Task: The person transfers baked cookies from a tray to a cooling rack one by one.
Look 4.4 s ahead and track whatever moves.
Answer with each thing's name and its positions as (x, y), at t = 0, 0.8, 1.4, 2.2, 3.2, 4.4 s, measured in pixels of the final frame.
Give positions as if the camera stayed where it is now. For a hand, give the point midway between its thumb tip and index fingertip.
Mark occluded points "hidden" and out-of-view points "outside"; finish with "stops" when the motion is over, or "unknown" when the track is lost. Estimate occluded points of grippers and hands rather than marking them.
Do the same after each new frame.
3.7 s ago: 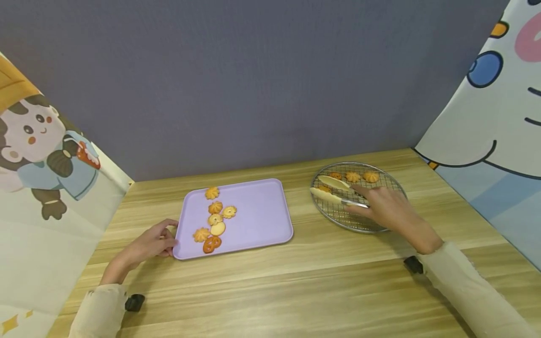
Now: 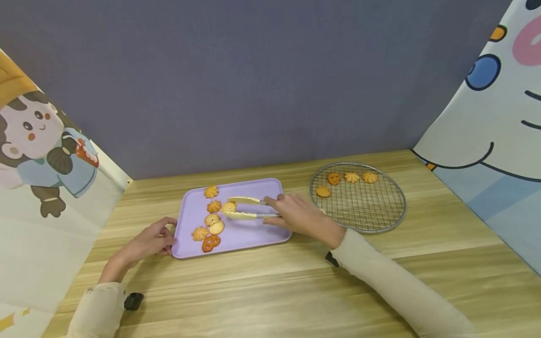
metal tongs with yellow tips: (260, 209) (286, 216) (316, 212) (359, 212) (369, 218) (367, 222)
pale swirl cookie: (229, 207) (251, 213) (280, 205) (324, 200) (335, 205) (335, 207)
right hand: (265, 213) (294, 220) (325, 218) (368, 217) (377, 222) (375, 223)

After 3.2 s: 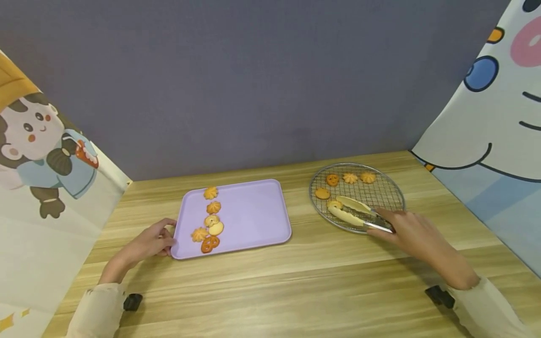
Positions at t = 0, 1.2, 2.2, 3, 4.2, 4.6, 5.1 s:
metal tongs with yellow tips: (368, 218) (366, 222) (348, 227) (281, 228) (247, 218) (240, 218) (238, 221)
right hand: (376, 222) (374, 223) (355, 232) (287, 232) (253, 227) (248, 228) (248, 230)

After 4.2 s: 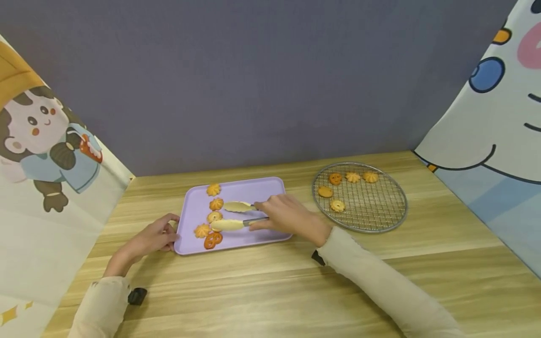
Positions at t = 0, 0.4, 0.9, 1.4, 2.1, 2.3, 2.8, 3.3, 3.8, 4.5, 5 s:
metal tongs with yellow tips: (250, 215) (243, 215) (241, 218) (248, 212) (283, 216) (299, 212) (331, 211) (360, 204) (374, 206) stops
pale swirl cookie: (215, 217) (215, 217) (213, 218) (216, 212) (249, 212) (265, 207) (295, 199) (328, 189) (344, 189) (349, 193) (348, 192)
right hand: (257, 224) (251, 225) (251, 227) (257, 222) (291, 221) (308, 218) (341, 217) (370, 212) (384, 212) stops

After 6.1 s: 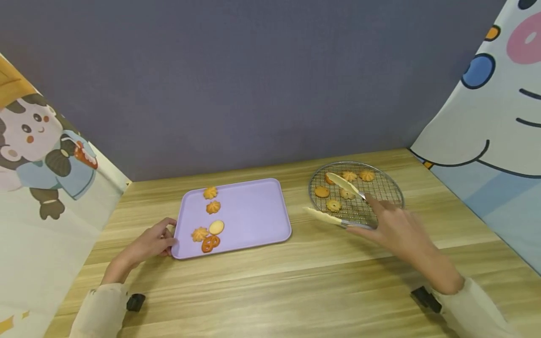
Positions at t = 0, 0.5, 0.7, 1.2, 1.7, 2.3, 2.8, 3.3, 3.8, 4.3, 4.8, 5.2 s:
metal tongs with yellow tips: (354, 209) (326, 217) (313, 218) (282, 216) (259, 219) (246, 225) (244, 225) (244, 224) (259, 224) (284, 223) (318, 226) (337, 223)
smooth pale oval cookie: (216, 227) (216, 227) (216, 227) (216, 227) (216, 227) (216, 227) (216, 225) (215, 225) (229, 223) (252, 221) (283, 218) (300, 211)
right hand: (361, 213) (333, 221) (319, 222) (287, 220) (263, 222) (251, 230) (248, 227) (248, 227) (264, 227) (292, 228) (325, 230) (345, 229)

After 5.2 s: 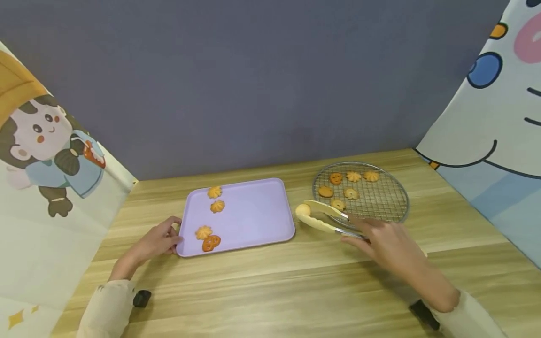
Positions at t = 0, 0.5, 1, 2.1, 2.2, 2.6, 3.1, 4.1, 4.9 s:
metal tongs with yellow tips: (340, 223) (362, 215) (382, 207) (404, 205) (404, 205) (405, 205) (405, 205) (365, 211) (296, 214)
smooth pale oval cookie: (303, 211) (325, 198) (348, 191) (375, 192) stops
right hand: (348, 229) (369, 221) (392, 215) (417, 213) (417, 212) (417, 213) (416, 211) (373, 213) (302, 215)

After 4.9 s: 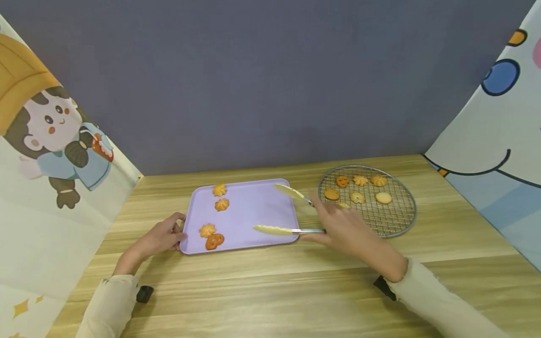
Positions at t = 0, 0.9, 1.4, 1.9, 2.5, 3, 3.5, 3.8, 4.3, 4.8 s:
metal tongs with yellow tips: (302, 216) (254, 215) (247, 210) (248, 211) (271, 204) (287, 205) (327, 201) (348, 207) (380, 218) (397, 222)
golden-brown rosette cookie: (221, 205) (221, 205) (221, 205) (221, 205) (242, 201) (255, 198) (291, 190) (311, 194) (340, 198) (357, 200)
right hand: (308, 217) (260, 220) (252, 217) (252, 214) (275, 209) (293, 208) (333, 206) (355, 211) (391, 225) (406, 228)

